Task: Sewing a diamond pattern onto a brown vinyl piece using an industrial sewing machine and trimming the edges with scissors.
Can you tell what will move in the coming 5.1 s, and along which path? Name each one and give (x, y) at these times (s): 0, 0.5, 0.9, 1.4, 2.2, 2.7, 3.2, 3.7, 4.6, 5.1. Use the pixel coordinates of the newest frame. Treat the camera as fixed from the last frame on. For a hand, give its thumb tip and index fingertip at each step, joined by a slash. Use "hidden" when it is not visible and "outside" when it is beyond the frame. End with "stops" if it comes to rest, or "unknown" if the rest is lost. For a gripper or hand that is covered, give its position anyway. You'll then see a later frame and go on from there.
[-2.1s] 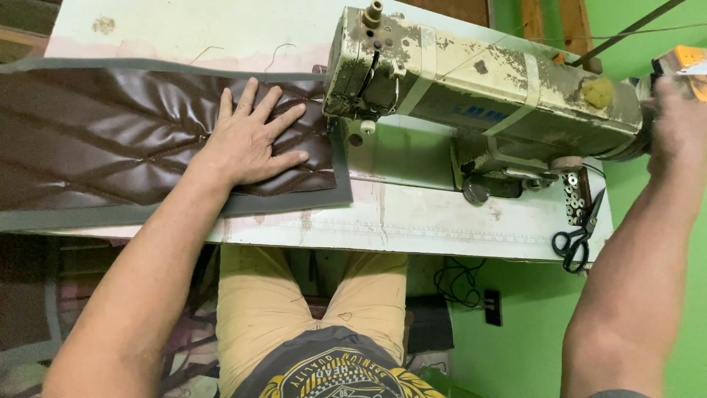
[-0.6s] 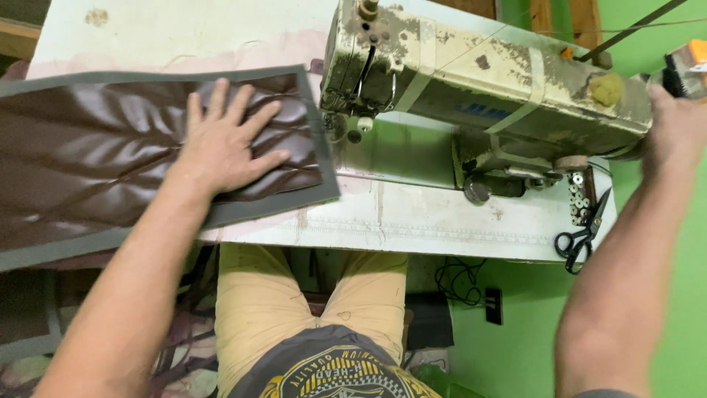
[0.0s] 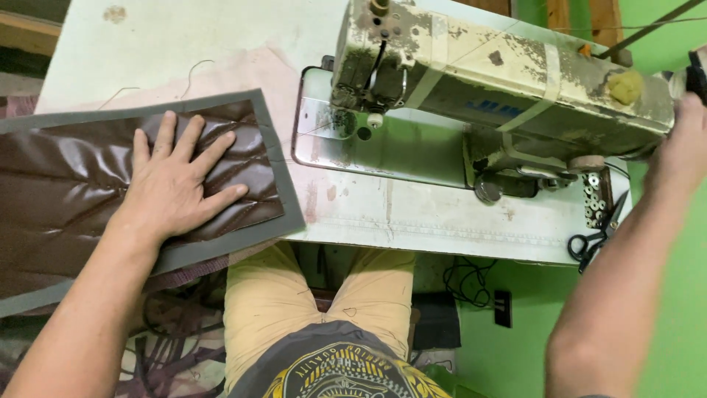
brown quilted vinyl panel: (83, 199) (76, 204) (82, 202) (82, 199) (79, 196) (82, 191) (83, 197) (83, 200) (87, 218) (91, 220)
black scissors: (598, 235) (598, 235) (598, 238) (603, 270) (306, 264) (303, 258) (297, 246) (295, 245) (292, 217) (293, 201)
left hand: (245, 186)/(233, 132) (258, 215)/(260, 192) (249, 241)/(271, 222) (254, 227)/(272, 212) (265, 220)/(271, 203) (266, 221)/(272, 205) (267, 232)/(274, 214) (267, 233)/(275, 224) (273, 252)/(281, 242) (270, 260)/(279, 253)
right hand: (686, 98)/(664, 108) (612, 209)/(612, 232) (573, 239)/(592, 258) (603, 284)/(599, 267) (318, 296)/(303, 277) (307, 290)/(299, 270) (299, 272)/(293, 260) (293, 271)/(291, 264) (289, 239)/(290, 237) (298, 219)/(294, 219)

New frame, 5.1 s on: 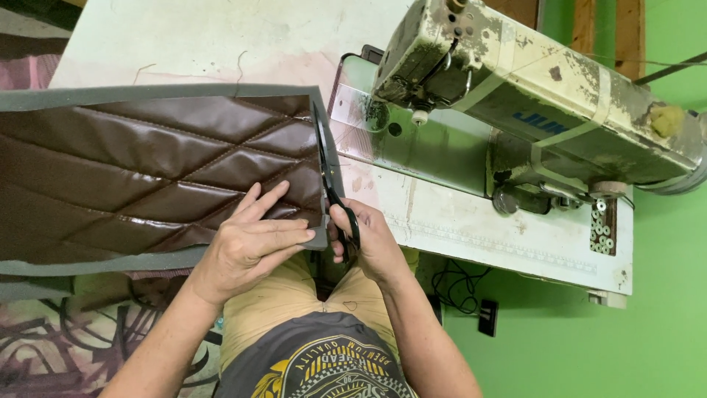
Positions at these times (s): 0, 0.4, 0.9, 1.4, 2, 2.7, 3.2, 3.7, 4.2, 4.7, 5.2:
brown quilted vinyl panel: (133, 180) (132, 180) (134, 181) (132, 182) (131, 186) (132, 135) (90, 116) (136, 87) (146, 136) (123, 129) (109, 126)
black scissors: (329, 188) (330, 187) (334, 167) (338, 155) (333, 120) (355, 128) (338, 201) (479, 351) (403, 198) (274, 84) (263, 30)
gray foam strip offcut: hidden hidden hidden (342, 169) (352, 191) (323, 120) (319, 190) (443, 344) hidden hidden hidden
left hand: (303, 245)/(313, 239) (298, 244)/(306, 240) (298, 249)/(306, 244) (294, 252)/(305, 248) (292, 258)/(302, 253) (298, 201)/(301, 192) (276, 171)/(279, 159) (309, 118)/(330, 115) (335, 167)/(348, 165) (269, 199)/(288, 198) (146, 188)/(130, 140)
right hand: (330, 207)/(322, 206) (326, 208)/(319, 210) (336, 185)/(325, 190) (337, 174)/(332, 180) (333, 142)/(328, 144) (335, 178)/(363, 144) (349, 249)/(354, 208) (465, 392)/(499, 357) (382, 247)/(407, 202) (274, 133)/(300, 95) (284, 82)/(296, 41)

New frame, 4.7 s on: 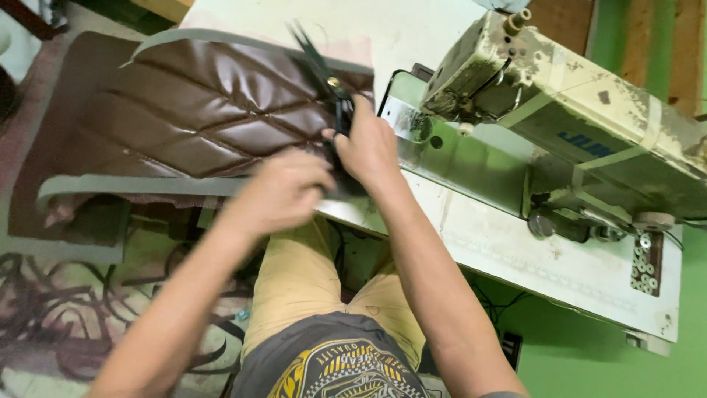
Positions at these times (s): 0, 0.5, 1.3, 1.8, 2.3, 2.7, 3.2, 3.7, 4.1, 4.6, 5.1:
brown quilted vinyl panel: (204, 116) (192, 113) (292, 161) (315, 189) (303, 201) (305, 215) (300, 242) (369, 264) (377, 290) (380, 283) (381, 279)
black scissors: (335, 88) (333, 43) (618, 254) (649, 297) (640, 299) stops
left hand: (316, 191)/(333, 192) (214, 169)/(206, 127) (291, 157)/(294, 114) (315, 183)/(311, 147) (309, 186)/(306, 150) (302, 199)/(296, 163) (261, 215)/(235, 216) (400, 215)/(401, 194) (404, 243)/(400, 220) (394, 243)/(396, 217) (393, 241)/(396, 216)
right hand: (326, 133)/(352, 102) (340, 90)/(355, 55) (569, 293)/(620, 270) (620, 302)/(660, 312) (621, 296)/(655, 304) (385, 199)/(409, 182) (313, 294)/(323, 252) (469, 260)/(486, 231) (414, 152)/(426, 153) (407, 137)/(426, 122) (410, 136)/(411, 133)

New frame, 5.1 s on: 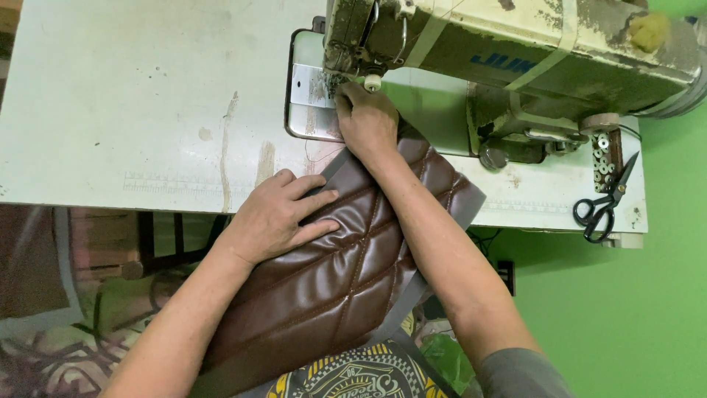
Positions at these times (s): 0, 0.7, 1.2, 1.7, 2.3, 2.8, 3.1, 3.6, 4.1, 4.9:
brown quilted vinyl panel: (337, 265) (339, 254) (324, 219) (323, 220) (324, 215) (321, 218) (321, 219) (322, 212) (324, 205) (329, 206)
left hand: (338, 223)/(336, 195) (339, 217)/(335, 182) (334, 176)/(322, 144) (342, 180)/(326, 128) (343, 164)/(328, 109) (342, 172)/(330, 123) (348, 170)/(330, 111) (348, 160)/(327, 82) (348, 152)/(318, 67) (347, 152)/(328, 95)
right hand: (335, 101)/(336, 97) (351, 73)/(367, 80) (359, 141)/(350, 113) (349, 133)/(355, 137) (352, 117)/(345, 83) (350, 126)/(342, 87) (351, 122)/(347, 93) (349, 96)/(344, 75) (353, 94)/(343, 80) (347, 79)/(358, 97)

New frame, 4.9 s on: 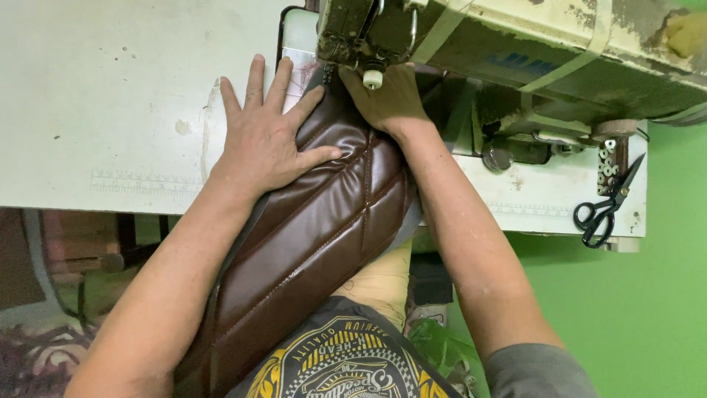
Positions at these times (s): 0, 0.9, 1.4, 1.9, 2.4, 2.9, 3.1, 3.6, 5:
brown quilted vinyl panel: (320, 208) (312, 215) (322, 217) (324, 219) (318, 228) (320, 233) (316, 234) (316, 235) (311, 230)
left hand: (341, 153)/(321, 87) (336, 163)/(318, 86) (328, 189)/(330, 155) (318, 211)/(340, 172) (311, 204)/(310, 166) (314, 217)/(297, 167) (314, 219)/(309, 171) (309, 189)/(308, 170) (278, 178)/(264, 190)
right hand: (342, 69)/(354, 87) (340, 66)/(340, 68) (404, 148)/(409, 120) (490, 174)/(498, 156) (357, 131)/(338, 102) (347, 157)/(324, 141) (350, 201)/(323, 183) (350, 206)/(346, 171) (326, 199)/(333, 148)

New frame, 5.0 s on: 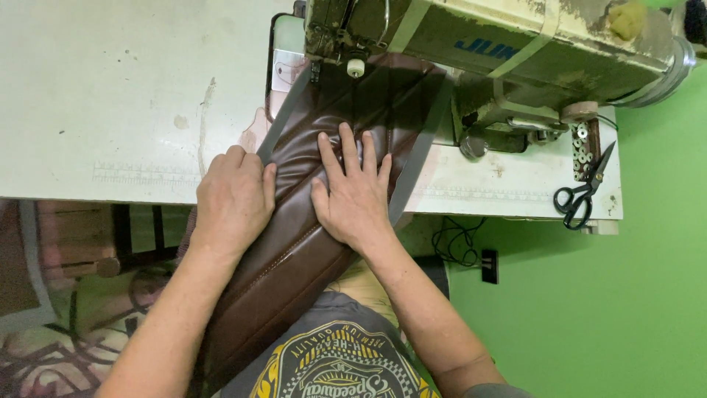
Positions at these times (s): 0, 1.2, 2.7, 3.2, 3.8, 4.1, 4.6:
brown quilted vinyl panel: (304, 216) (301, 222) (288, 202) (288, 182) (290, 157) (290, 148) (289, 134)
left hand: (271, 167)/(258, 179) (314, 199)/(306, 162) (312, 162)/(303, 116) (312, 146)/(298, 83) (311, 136)/(297, 57) (312, 127)/(298, 47) (312, 117)/(295, 29)
right hand: (317, 185)/(323, 137) (317, 192)/(331, 147) (321, 141)/(338, 97) (320, 116)/(340, 73) (331, 91)/(344, 65) (332, 80)/(344, 69) (329, 60)/(344, 61)

